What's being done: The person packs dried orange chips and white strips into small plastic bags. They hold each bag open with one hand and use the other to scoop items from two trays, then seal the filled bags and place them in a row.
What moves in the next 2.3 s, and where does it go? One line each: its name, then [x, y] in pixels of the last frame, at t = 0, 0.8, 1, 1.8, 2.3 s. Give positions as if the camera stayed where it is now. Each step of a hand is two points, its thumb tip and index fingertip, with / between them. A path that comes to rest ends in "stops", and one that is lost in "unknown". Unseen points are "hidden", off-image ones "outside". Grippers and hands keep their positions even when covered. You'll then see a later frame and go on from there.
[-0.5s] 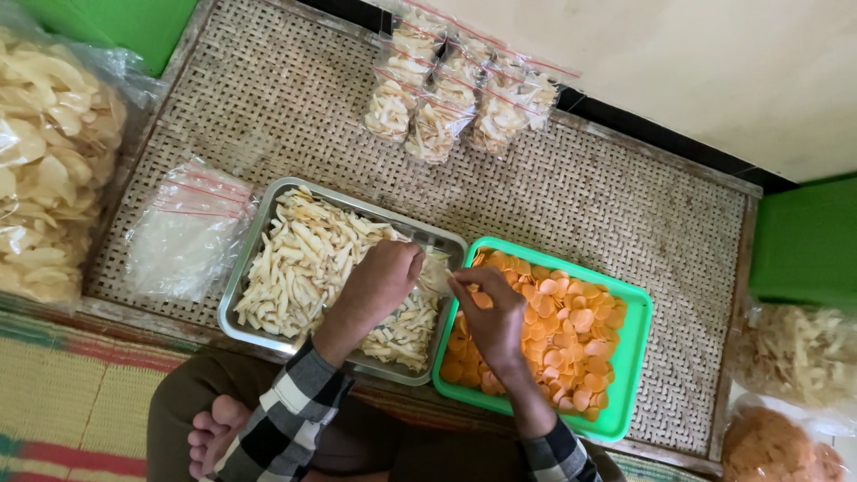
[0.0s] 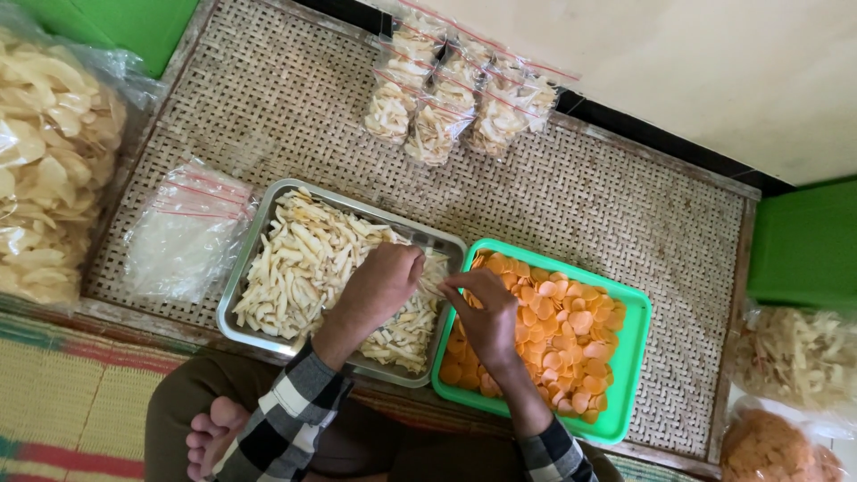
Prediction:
left hand: [424, 258]/[416, 280] [419, 257]/[419, 266] [422, 255]/[428, 252] [424, 262]/[422, 268] [427, 264]/[425, 269]
right hand: [440, 286]/[444, 284] [409, 340]/[394, 319] [391, 331]/[390, 314] [451, 292]/[453, 283] [449, 288]/[448, 279]

